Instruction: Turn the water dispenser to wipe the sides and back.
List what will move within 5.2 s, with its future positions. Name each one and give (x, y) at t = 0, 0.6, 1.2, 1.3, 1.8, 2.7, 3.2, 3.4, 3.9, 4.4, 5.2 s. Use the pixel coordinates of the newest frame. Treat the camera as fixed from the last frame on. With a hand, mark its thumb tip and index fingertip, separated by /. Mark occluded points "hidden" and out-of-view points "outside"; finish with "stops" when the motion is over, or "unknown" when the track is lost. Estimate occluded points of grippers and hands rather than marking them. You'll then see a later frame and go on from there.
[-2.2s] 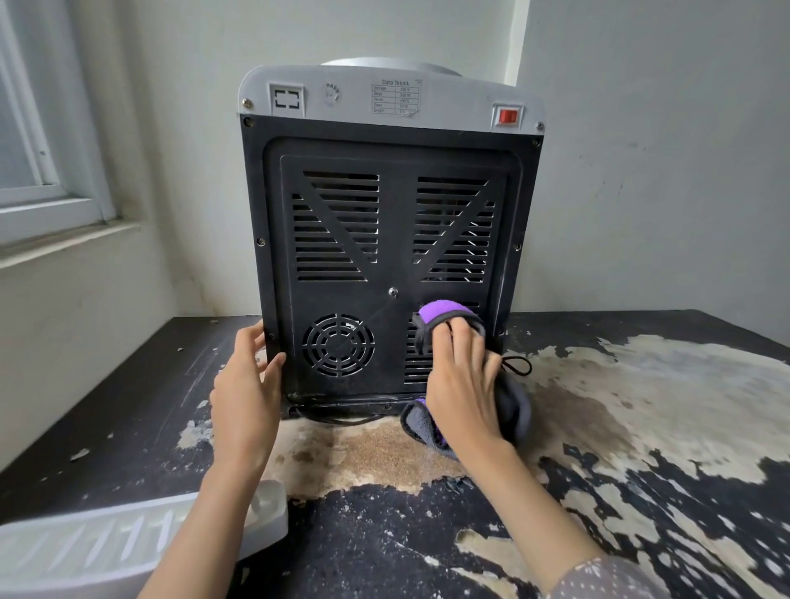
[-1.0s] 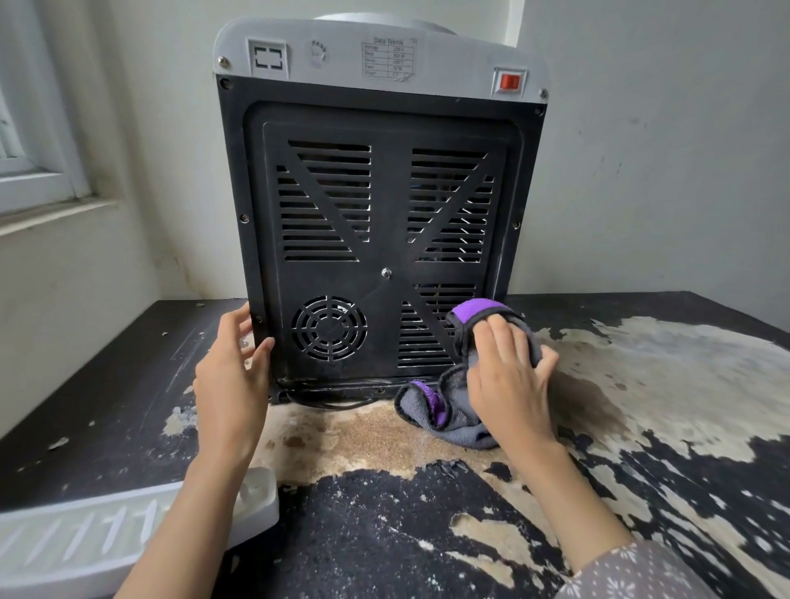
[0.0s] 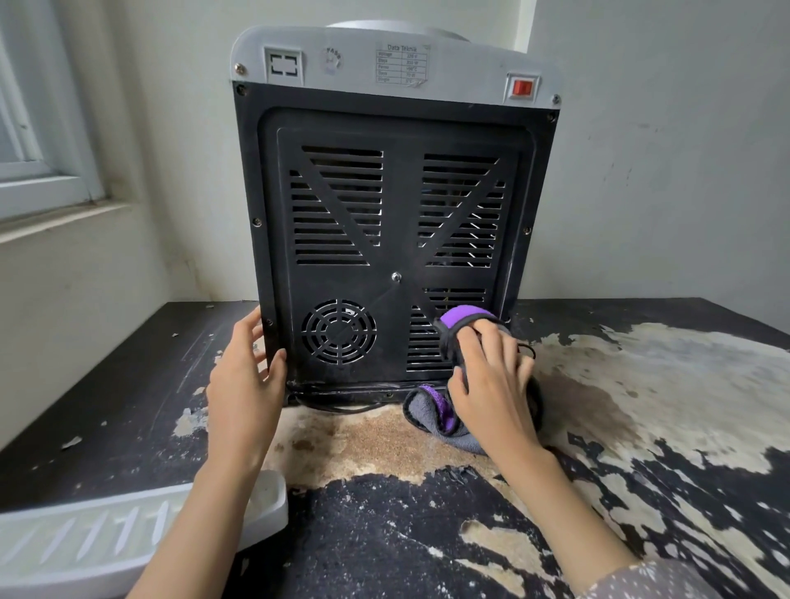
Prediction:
purple and grey cloth: (469, 380) (492, 367) (499, 369) (498, 372) (474, 413) (577, 337) (520, 372) (540, 393) (463, 419) (472, 425) (473, 425)
left hand: (281, 354)/(266, 310) (290, 348)/(264, 302) (293, 357)/(265, 306) (292, 357)/(264, 306) (293, 358)/(266, 304) (292, 356)/(268, 304) (282, 354)/(268, 303) (266, 353)/(267, 302) (246, 374)/(263, 307) (241, 386)/(260, 308) (237, 381)/(254, 307)
right hand: (466, 376)/(463, 340) (526, 321)/(519, 263) (531, 331)/(511, 243) (532, 339)/(514, 257) (528, 421)/(509, 398) (528, 295)/(506, 299) (527, 419)/(475, 394) (484, 414)/(443, 386) (333, 402)/(304, 395) (325, 375)/(321, 378) (363, 396)/(351, 406)

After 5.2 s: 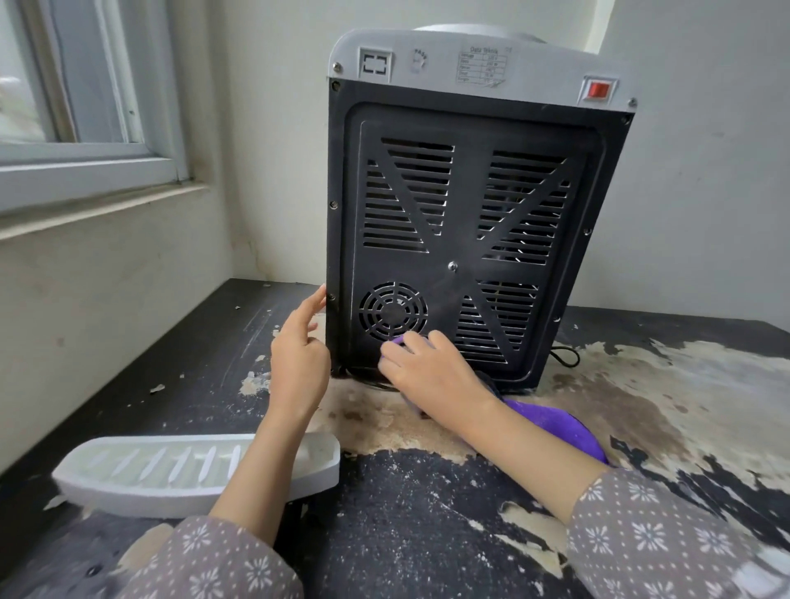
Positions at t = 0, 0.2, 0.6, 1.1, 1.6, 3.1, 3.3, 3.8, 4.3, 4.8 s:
purple and grey cloth: (518, 417) (478, 416) (497, 415) (526, 400) (518, 412) (522, 407) (501, 397) (509, 388) (482, 374) (496, 373)
left hand: (302, 350)/(321, 285) (322, 330)/(341, 282) (471, 437)/(487, 377) (491, 402)/(464, 411) (424, 352)/(422, 327) (406, 356)/(360, 285) (408, 360)/(362, 287) (369, 280)/(348, 264) (341, 276)/(334, 281) (339, 276)/(333, 283)
right hand: (411, 379)/(400, 386) (464, 368)/(427, 368) (557, 432)/(557, 411) (628, 371)/(605, 372) (514, 341)/(501, 319) (519, 364)/(493, 318) (481, 357)/(455, 314) (488, 370)/(512, 322) (454, 338)/(502, 295) (473, 343)/(535, 292)

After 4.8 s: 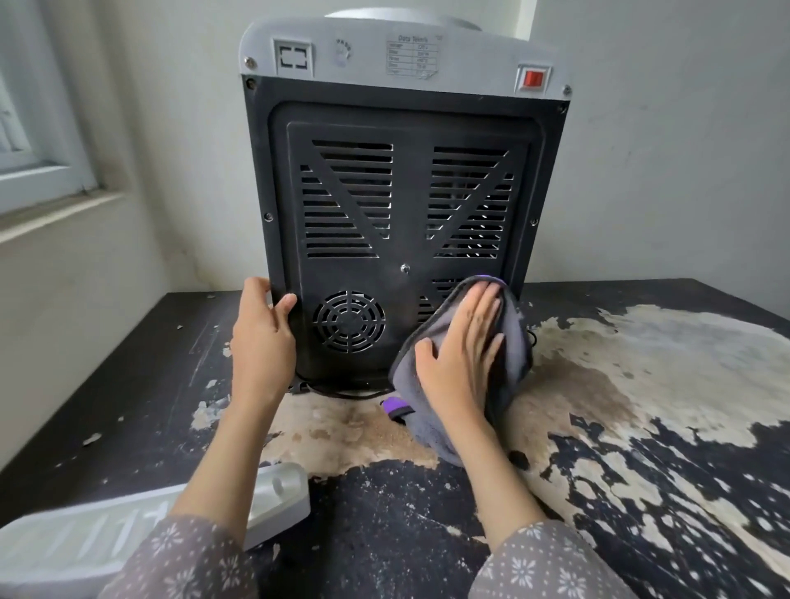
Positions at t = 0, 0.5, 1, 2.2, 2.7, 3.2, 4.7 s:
purple and grey cloth: (457, 371) (469, 389) (429, 406) (425, 412) (430, 397) (436, 374) (407, 387)
right hand: (431, 341)/(487, 287) (435, 366)/(482, 320) (394, 369)/(455, 346) (402, 372)/(456, 355) (359, 381)/(418, 339) (368, 370)/(406, 295) (377, 374)/(336, 337)

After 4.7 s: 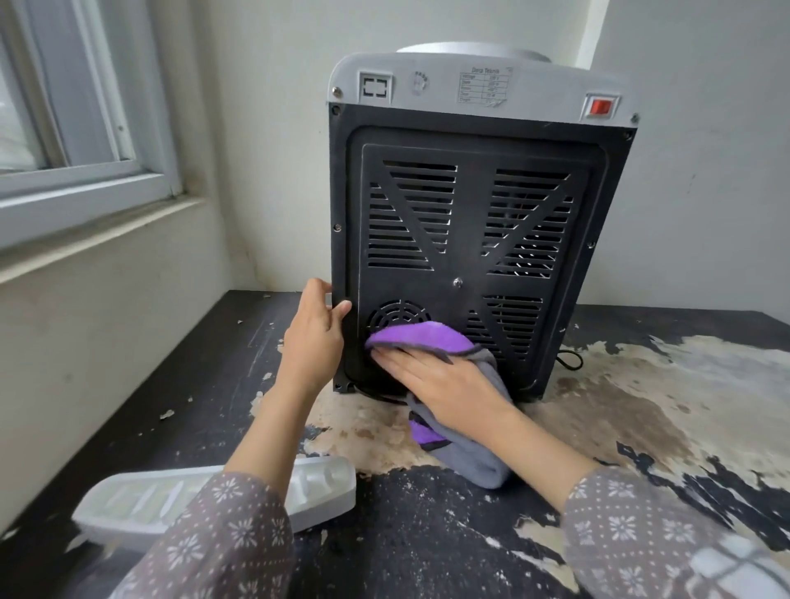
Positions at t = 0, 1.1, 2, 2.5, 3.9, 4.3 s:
purple and grey cloth: (451, 398) (468, 384) (510, 424) (480, 395) (439, 392) (543, 414)
left hand: (343, 298)/(334, 301) (340, 298)/(333, 303) (343, 304)/(339, 300) (309, 291)/(339, 288) (314, 302)/(333, 299) (410, 329)/(420, 306)
right hand: (422, 382)/(385, 343) (435, 353)/(396, 318) (463, 404)/(412, 381) (398, 400)/(369, 391) (404, 391)/(393, 400) (578, 424)/(542, 407)

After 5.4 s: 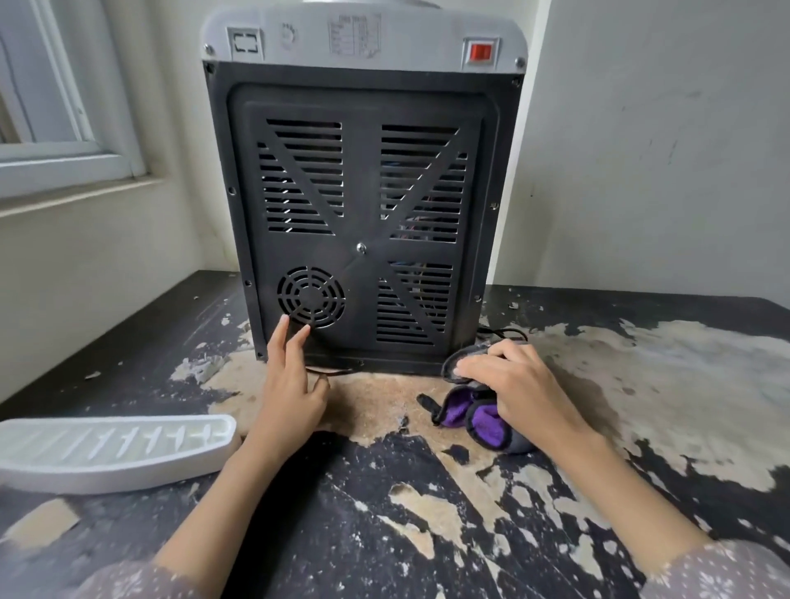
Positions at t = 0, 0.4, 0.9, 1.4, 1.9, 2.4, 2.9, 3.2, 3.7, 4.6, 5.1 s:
black and white water dispenser: (362, 195) (362, 195) (362, 195) (362, 195) (362, 195) (362, 195) (362, 195) (362, 195) (358, 197) (322, 190) (314, 182)
purple and grey cloth: (481, 405) (492, 406) (484, 398) (473, 402) (454, 399) (448, 384) (459, 393) (476, 395) (525, 394) (505, 376) (484, 345)
left hand: (320, 372)/(311, 320) (326, 372)/(313, 324) (328, 371)/(317, 325) (325, 373)/(324, 337) (326, 378)/(312, 329) (346, 382)/(308, 326) (339, 383)/(307, 325) (349, 371)/(315, 313) (520, 310)/(423, 248) (377, 316)/(327, 223) (364, 286)/(286, 216)
right hand: (514, 401)/(456, 375) (500, 380)/(452, 370) (504, 374)/(471, 340) (490, 375)/(469, 354) (476, 356)/(451, 352) (430, 348)/(415, 356) (468, 346)/(461, 362) (515, 373)/(508, 374) (514, 369)/(492, 344) (510, 367)/(479, 353) (433, 230)/(444, 225)

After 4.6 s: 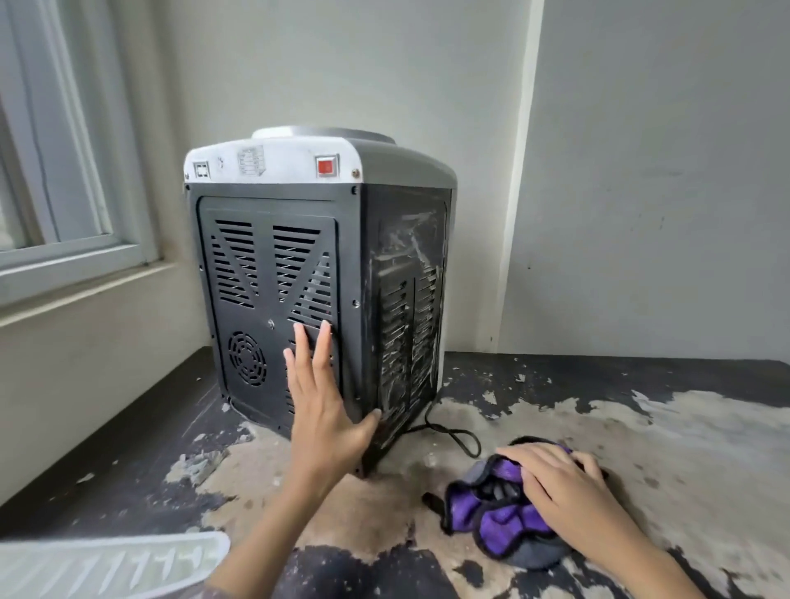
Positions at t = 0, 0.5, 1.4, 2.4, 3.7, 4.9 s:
black and white water dispenser: (321, 290) (312, 287) (351, 288) (328, 289) stops
purple and grey cloth: (512, 504) (487, 465) (487, 465) (474, 499) (280, 235) (250, 249)
left hand: (377, 407)/(326, 321) (363, 380)/(286, 315) (275, 310)/(269, 286) (295, 379)/(245, 334) (211, 130)/(283, 139) (211, 206)/(259, 182)
right hand: (519, 462)/(485, 443) (432, 312)/(443, 304) (456, 326)/(448, 356) (479, 478)/(474, 463) (237, 265)/(287, 233) (269, 229)/(296, 198)

